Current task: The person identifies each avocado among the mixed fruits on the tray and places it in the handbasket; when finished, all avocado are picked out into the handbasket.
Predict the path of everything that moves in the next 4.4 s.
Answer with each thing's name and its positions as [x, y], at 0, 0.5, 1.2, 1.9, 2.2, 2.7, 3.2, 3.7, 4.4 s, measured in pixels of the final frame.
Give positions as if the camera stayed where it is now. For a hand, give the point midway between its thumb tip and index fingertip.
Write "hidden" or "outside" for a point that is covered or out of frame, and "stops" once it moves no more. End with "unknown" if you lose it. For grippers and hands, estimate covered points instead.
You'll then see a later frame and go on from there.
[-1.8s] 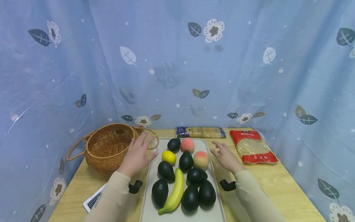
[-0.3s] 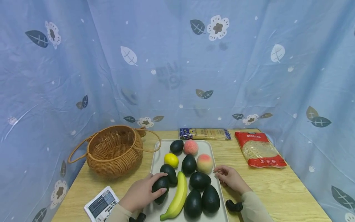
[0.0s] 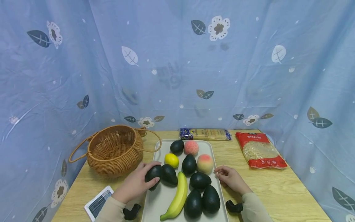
dark green avocado: [154, 176] [135, 151] [120, 144] [121, 151] [120, 153] hidden hidden hidden hidden
left hand: [161, 172] [142, 146] [125, 140] [125, 153] [123, 154] [133, 140] [167, 158] [174, 176] [175, 175]

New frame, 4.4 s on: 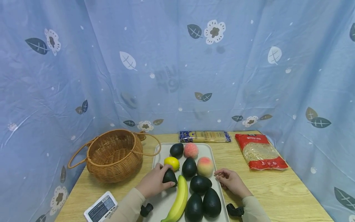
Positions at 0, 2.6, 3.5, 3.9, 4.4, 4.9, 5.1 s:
dark green avocado: [169, 178] [114, 158] stops
dark green avocado: [177, 150] [177, 150] [180, 149] [180, 150] [180, 149] [170, 136] [163, 132]

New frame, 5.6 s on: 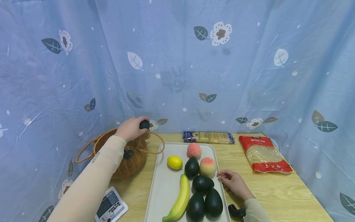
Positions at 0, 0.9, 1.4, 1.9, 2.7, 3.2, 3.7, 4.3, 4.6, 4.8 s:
dark green avocado: [144, 125] [127, 131] [126, 141] [128, 144] hidden hidden hidden hidden hidden hidden
dark green avocado: [192, 167] [192, 167] [192, 167] [192, 167] [192, 167] [192, 167] [195, 168] [195, 168] [193, 165] [193, 160]
left hand: [149, 125] [130, 132] [127, 145] [129, 147] [154, 139] [193, 158] [200, 172] [198, 171] [198, 167] [197, 164]

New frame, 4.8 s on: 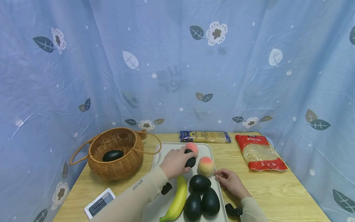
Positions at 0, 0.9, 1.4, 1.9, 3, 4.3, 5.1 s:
dark green avocado: [190, 159] [150, 136] [128, 132] [121, 138] [124, 148] stops
left hand: [194, 164] [155, 137] [132, 133] [124, 141] [128, 145] [209, 198] [202, 189]

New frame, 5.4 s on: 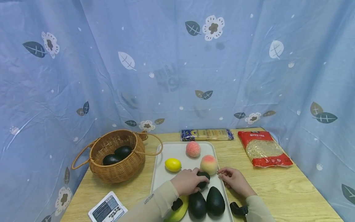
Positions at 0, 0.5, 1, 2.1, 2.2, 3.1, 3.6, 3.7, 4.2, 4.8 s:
dark green avocado: [202, 179] [193, 166] [164, 145] [126, 143] [126, 144] [126, 146] [124, 149] [123, 150] [121, 154] [121, 154]
left hand: [206, 188] [199, 172] [170, 149] [129, 145] [129, 146] [129, 147] [139, 139] [147, 141] [197, 184] [214, 215]

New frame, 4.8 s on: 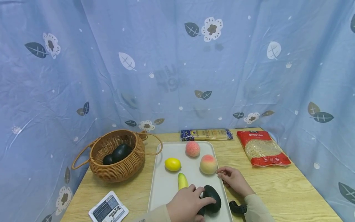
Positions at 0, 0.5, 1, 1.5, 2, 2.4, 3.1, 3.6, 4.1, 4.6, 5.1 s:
dark green avocado: [200, 209] [199, 212] [198, 202] [169, 163] [132, 142] [120, 139] [124, 142] [128, 144] stops
left hand: [213, 214] [213, 215] [207, 207] [178, 165] [137, 141] [125, 139] [127, 142] [134, 141] [183, 160] [218, 195] [223, 215]

